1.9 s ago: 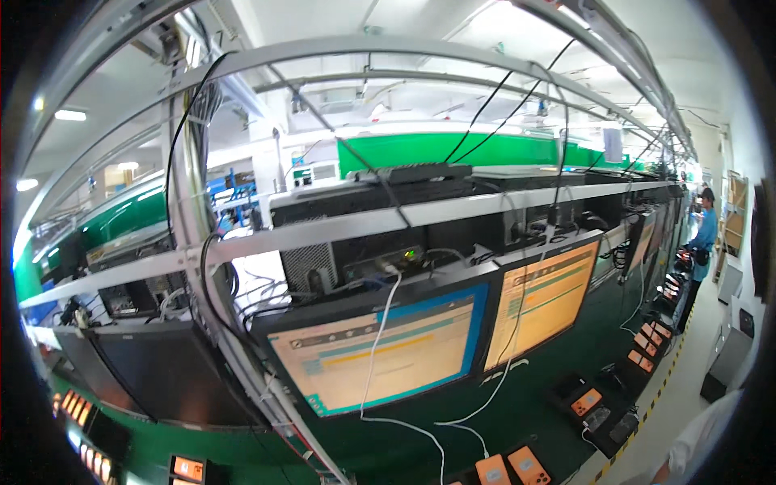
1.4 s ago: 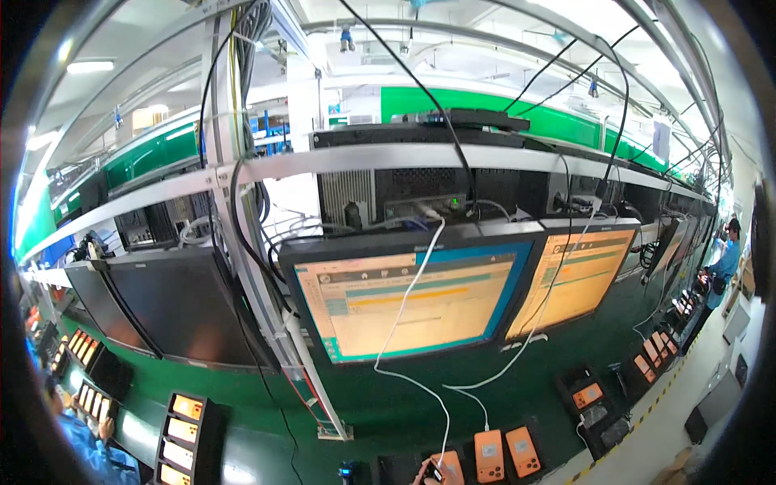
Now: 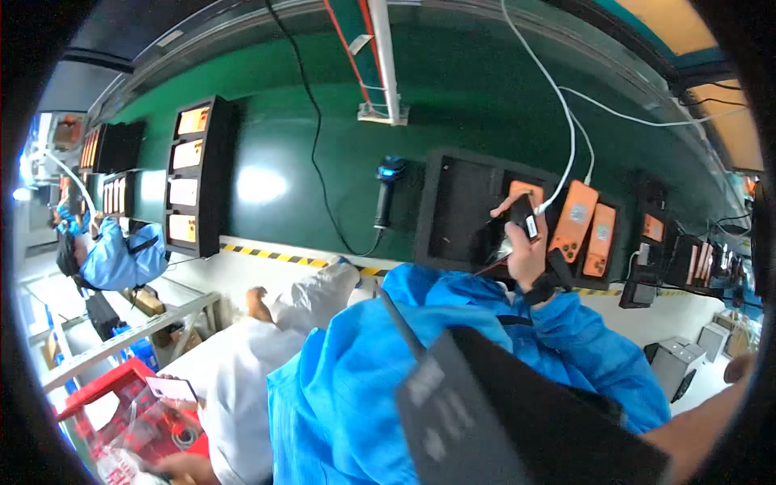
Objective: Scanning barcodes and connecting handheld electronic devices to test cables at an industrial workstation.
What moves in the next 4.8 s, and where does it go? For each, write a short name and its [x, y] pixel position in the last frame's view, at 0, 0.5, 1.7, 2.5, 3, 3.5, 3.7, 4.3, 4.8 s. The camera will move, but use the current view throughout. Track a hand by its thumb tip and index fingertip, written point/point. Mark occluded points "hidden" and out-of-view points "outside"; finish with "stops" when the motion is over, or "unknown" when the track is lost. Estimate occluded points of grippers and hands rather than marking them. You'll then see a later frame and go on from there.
orange smartphone: [509, 228] [507, 229] [510, 232] [513, 236] [516, 228] [483, 207] [473, 203] [462, 192] [461, 192]
white USB cable: [543, 70] [550, 80] [554, 75] [563, 82] [501, 19] [460, 16] [450, 16] [435, 10] [430, 13]
left hand: [273, 296]/[269, 290] [478, 403]/[483, 372] unknown
right hand: [508, 227]/[516, 196] [508, 226]/[516, 194] [512, 229]/[518, 200] [517, 232]/[522, 206] [505, 227]/[511, 207] [477, 198]/[490, 183] [464, 193]/[476, 176] [448, 194]/[473, 178] [445, 185]/[473, 171]

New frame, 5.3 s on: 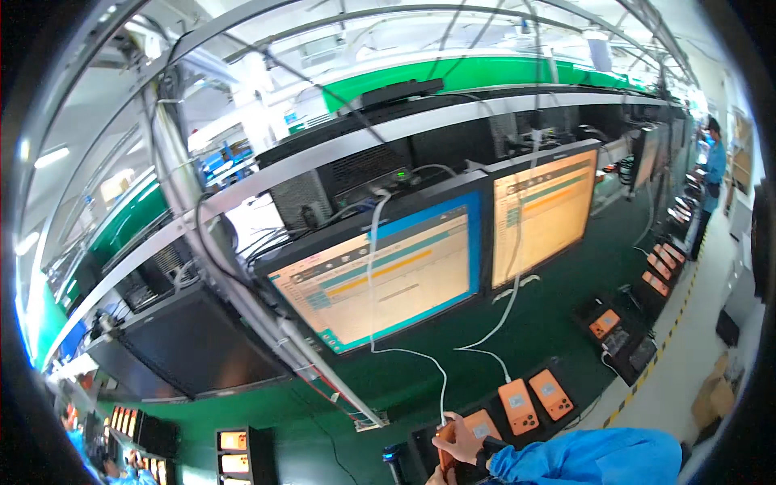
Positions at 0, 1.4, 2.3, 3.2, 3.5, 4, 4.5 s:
white USB cable: [373, 350] [402, 343] [397, 344] [405, 342] [412, 345] stops
right hand: [433, 439]/[447, 416] [468, 424]/[464, 421] [469, 418]/[462, 426] [481, 408]/[474, 422] [487, 408]/[479, 418] [489, 414]/[481, 425] [479, 416]/[481, 422]

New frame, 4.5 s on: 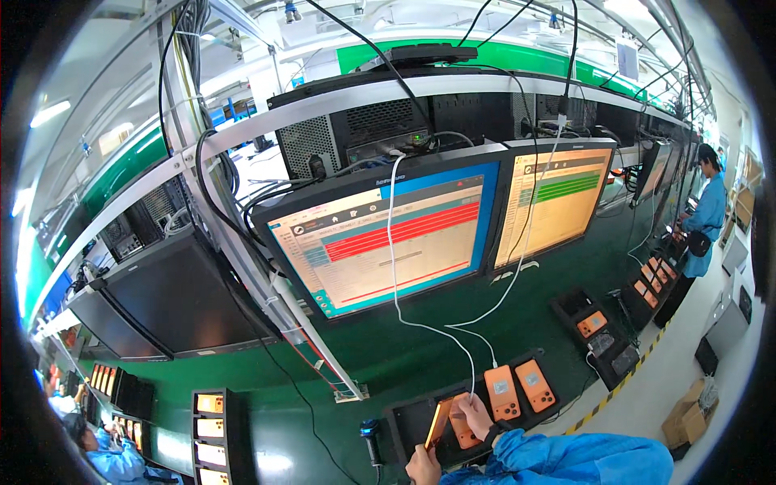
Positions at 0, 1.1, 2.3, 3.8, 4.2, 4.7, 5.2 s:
blue and black barcode scanner: [371, 439] [368, 434] [406, 432] [410, 433] [408, 434] [365, 441] [369, 440]
white USB cable: [401, 320] [365, 323] [356, 327] stops
left hand: [432, 449]/[425, 449] [373, 438]/[357, 434] [419, 447]/[417, 447] [423, 447]/[420, 451] [422, 448]/[420, 451] [377, 448]/[365, 446] [379, 447]/[361, 443]
right hand: [462, 399]/[463, 405] [424, 396]/[441, 394] stops

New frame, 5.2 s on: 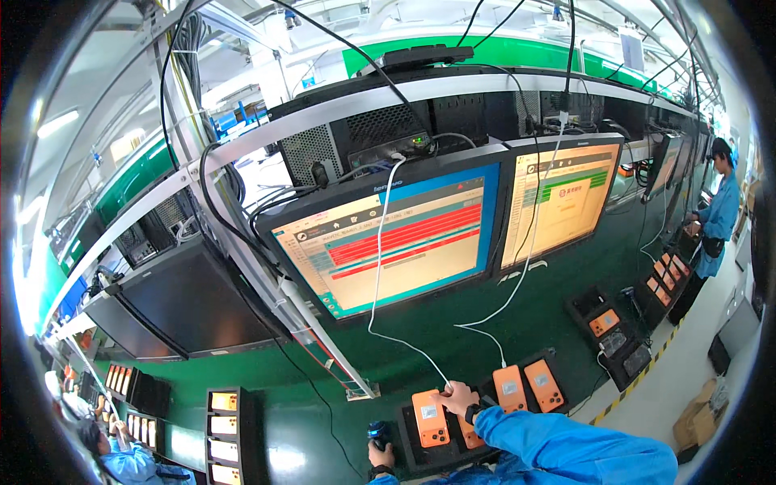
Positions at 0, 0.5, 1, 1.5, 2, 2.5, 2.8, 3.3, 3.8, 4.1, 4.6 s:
orange smartphone: [509, 389] [509, 389] [509, 389] [509, 395] [504, 397] [505, 399] [506, 406] stops
black barcode scanner: hidden hidden hidden hidden [551, 354] [551, 354] [551, 354] [545, 362] [549, 366] [499, 412] [564, 351]
white USB cable: [370, 330] [369, 324] [392, 331] [372, 336] [352, 324] [324, 332] [317, 333] [318, 333] [376, 322] [402, 327] [371, 322]
white USB cable: [504, 306] [504, 306] [504, 306] [504, 306] [491, 314] [520, 308] [508, 308] [557, 280] [527, 296] [485, 334] [544, 296]
left hand: [389, 445]/[371, 440] [437, 441]/[427, 427] [439, 441]/[434, 433] [438, 438]/[439, 436] [434, 438]/[440, 444] [429, 438]/[428, 442] [426, 440]/[421, 438] [426, 439]/[425, 441] [435, 436]/[438, 440] [438, 437]/[440, 442] [435, 434]/[430, 432]
right hand: [432, 397]/[451, 396] [429, 418]/[441, 410] [462, 432]/[460, 439] [500, 371]/[508, 365] [488, 374]/[488, 378] [505, 386]/[503, 385] [504, 396]/[502, 391] [548, 368]/[555, 373] [551, 378]/[548, 372] [506, 419]/[501, 413] [561, 362]/[560, 357]

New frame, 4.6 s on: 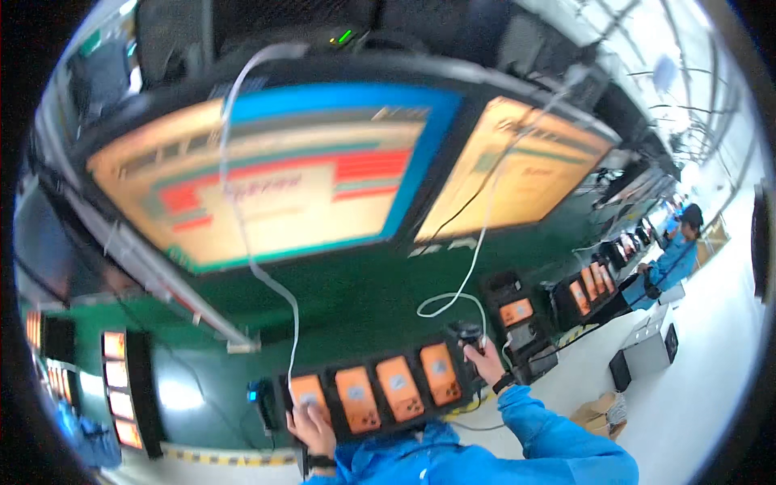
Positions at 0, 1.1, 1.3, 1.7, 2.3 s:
orange smartphone: [358, 399] [372, 412] [370, 416] [358, 419] [315, 409]
white USB cable: [252, 264] [242, 252] [250, 249] [258, 242] [244, 319]
white USB cable: [463, 285] [428, 324] [425, 339] [395, 327] [343, 312]
left hand: [317, 408]/[312, 404] [368, 405]/[349, 402] [369, 405]/[349, 402] [326, 408]/[323, 416] outside
right hand: [465, 351]/[464, 344] [374, 389]/[368, 386] [376, 391]/[373, 389] [361, 374]/[357, 369] [417, 429]/[415, 415]

